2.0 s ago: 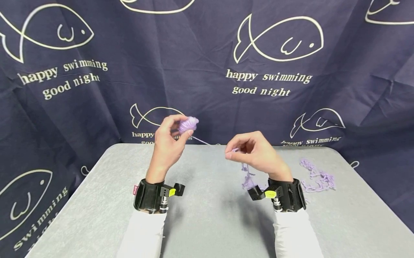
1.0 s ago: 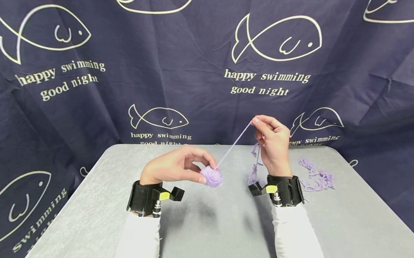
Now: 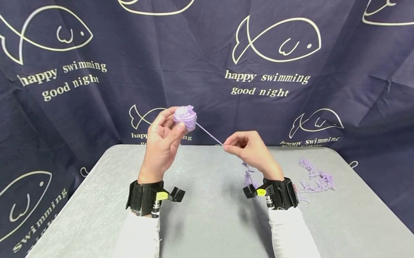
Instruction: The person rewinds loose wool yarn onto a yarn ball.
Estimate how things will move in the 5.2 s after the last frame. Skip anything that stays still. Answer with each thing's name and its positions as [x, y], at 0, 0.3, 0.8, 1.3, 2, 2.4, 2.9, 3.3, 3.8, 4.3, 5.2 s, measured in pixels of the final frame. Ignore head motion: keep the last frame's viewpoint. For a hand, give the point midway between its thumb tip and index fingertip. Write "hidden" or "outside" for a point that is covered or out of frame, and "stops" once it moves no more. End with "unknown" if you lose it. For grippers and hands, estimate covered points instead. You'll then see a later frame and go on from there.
lavender yarn ball: [185, 118] [183, 115] [198, 134] [203, 152] [203, 152] [178, 117] [172, 115] [190, 128] [205, 162] [209, 170] [176, 113]
loose lavender yarn: [248, 174] [248, 179] [249, 172] [256, 167] [259, 165] [248, 171] [244, 178] [249, 172] [258, 166] [263, 166] [250, 179]
left hand: [179, 117] [181, 115] [204, 137] [207, 158] [201, 153] [172, 115] [169, 113] [194, 127] [208, 167] [208, 171] [169, 114]
right hand: [222, 148] [215, 159] [228, 138] [257, 119] [251, 122] [228, 144] [217, 163] [230, 143] [265, 116] [262, 119] [218, 161]

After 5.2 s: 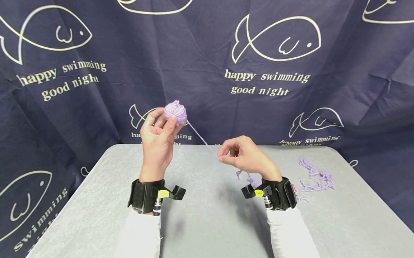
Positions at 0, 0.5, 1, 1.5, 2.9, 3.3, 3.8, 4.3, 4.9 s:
lavender yarn ball: [175, 113] [184, 122] [200, 149] [204, 174] [172, 112] [197, 135] [207, 171] [209, 162] [182, 118]
loose lavender yarn: [249, 178] [247, 174] [256, 164] [263, 165] [248, 179] [254, 170] [261, 166] [262, 167] [254, 174]
left hand: [168, 114] [184, 122] [203, 153] [205, 177] [169, 111] [199, 136] [209, 174] [208, 160] [175, 115]
right hand: [217, 160] [220, 152] [257, 118] [270, 113] [214, 162] [235, 133] [269, 114] [257, 119] [224, 146]

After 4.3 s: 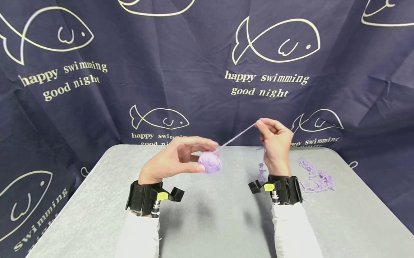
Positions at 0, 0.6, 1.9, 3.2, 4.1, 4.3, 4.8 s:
lavender yarn ball: [210, 162] [184, 118] [206, 168] [178, 115] [204, 148] [205, 160] [206, 173]
loose lavender yarn: [262, 167] [254, 174] [260, 168] [253, 176] [260, 169] [261, 170] [264, 166]
left hand: [209, 160] [177, 116] [208, 173] [171, 115] [205, 150] [206, 164] [204, 174]
right hand: [257, 120] [225, 146] [260, 116] [221, 156] [249, 122] [259, 118] [271, 115]

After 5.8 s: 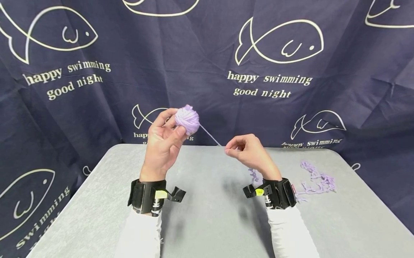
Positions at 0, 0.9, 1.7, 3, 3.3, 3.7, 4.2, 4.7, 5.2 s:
lavender yarn ball: [187, 120] [192, 130] [219, 172] [183, 118] [192, 128] [206, 161] [211, 169] [199, 126] [193, 119]
loose lavender yarn: [256, 175] [258, 168] [260, 159] [247, 176] [247, 163] [254, 151] [258, 152] [253, 173] [249, 180]
left hand: [178, 120] [192, 129] [215, 173] [180, 117] [193, 128] [208, 164] [206, 169] [191, 125] [189, 119]
right hand: [224, 152] [233, 141] [256, 120] [215, 157] [230, 138] [258, 118] [253, 122] [223, 149] [213, 167]

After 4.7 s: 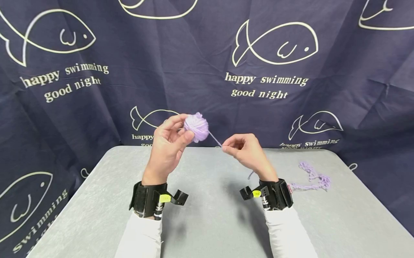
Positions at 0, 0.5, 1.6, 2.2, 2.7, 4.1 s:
lavender yarn ball: [197, 127] [190, 120] [214, 168] [210, 149] [199, 126] [218, 159]
loose lavender yarn: [250, 173] [247, 181] [253, 152] [247, 166] [246, 174] [247, 156]
left hand: [188, 126] [186, 120] [212, 170] [207, 150] [195, 124] [214, 161]
right hand: [221, 149] [211, 167] [249, 122] [223, 138] [214, 149] [234, 127]

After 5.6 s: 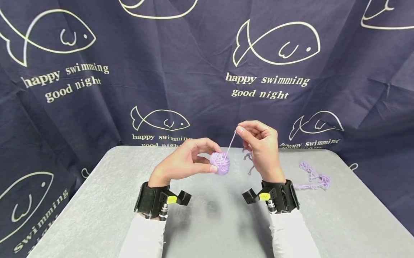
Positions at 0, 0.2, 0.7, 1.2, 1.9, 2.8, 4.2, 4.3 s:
lavender yarn ball: [220, 163] [221, 162] [209, 133] [206, 132] [220, 159] [206, 138] [203, 130] [208, 138]
loose lavender yarn: [248, 157] [247, 157] [244, 171] [247, 173] [249, 159] [247, 171] [235, 163] [226, 148]
left hand: [217, 163] [217, 162] [202, 135] [203, 132] [215, 159] [205, 139] [203, 131] [208, 138]
right hand: [236, 128] [232, 129] [216, 146] [216, 145] [233, 130] [218, 145] [214, 149] [220, 144]

